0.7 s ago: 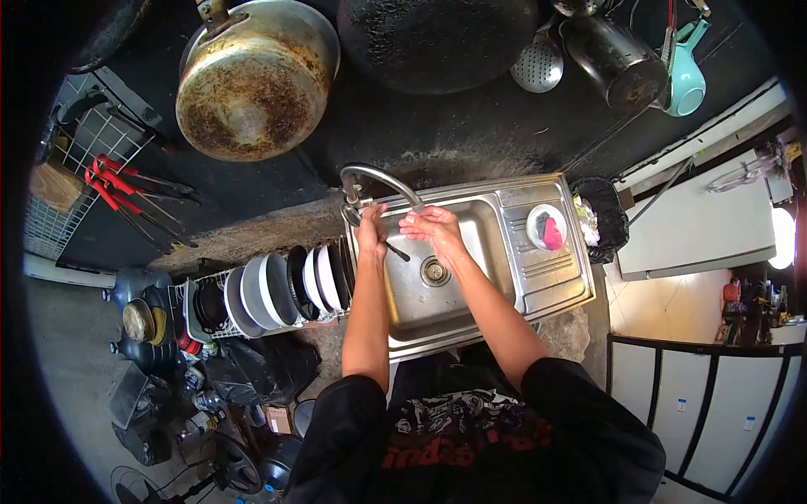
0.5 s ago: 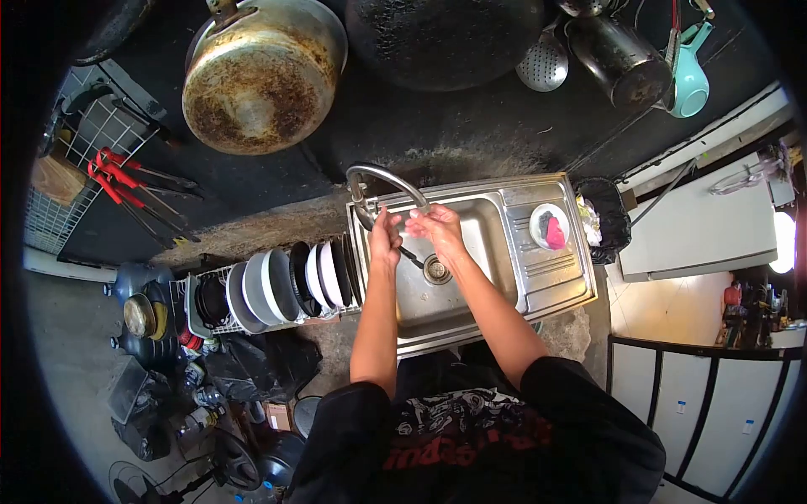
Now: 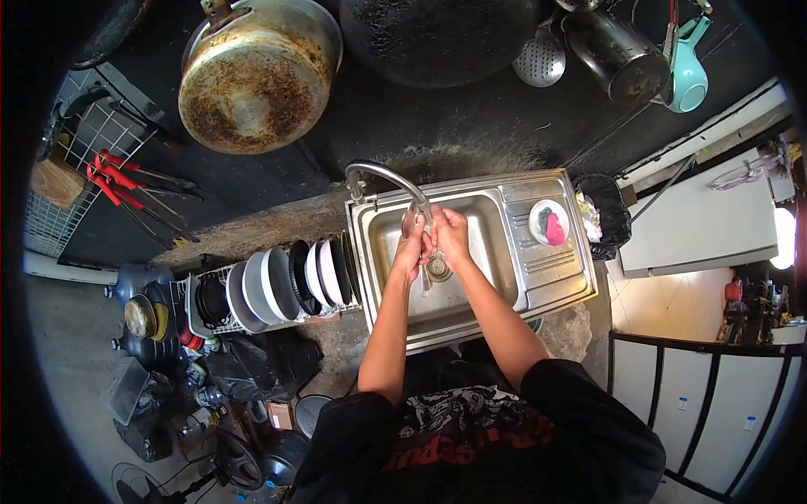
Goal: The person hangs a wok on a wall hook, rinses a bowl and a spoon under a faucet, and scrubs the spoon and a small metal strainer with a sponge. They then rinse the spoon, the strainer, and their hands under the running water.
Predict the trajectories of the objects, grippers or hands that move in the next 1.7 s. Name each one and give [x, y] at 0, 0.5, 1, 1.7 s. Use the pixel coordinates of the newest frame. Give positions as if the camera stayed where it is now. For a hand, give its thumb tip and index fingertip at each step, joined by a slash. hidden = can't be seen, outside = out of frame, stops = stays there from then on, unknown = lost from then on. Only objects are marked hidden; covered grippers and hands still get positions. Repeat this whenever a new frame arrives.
left hand: [421, 221]/[428, 226] [413, 249]/[425, 265] [423, 276]/[417, 276] [440, 271]/[442, 259]
right hand: [431, 210]/[427, 223] [382, 213]/[372, 193] [406, 205]/[405, 203] [481, 268]/[478, 257]

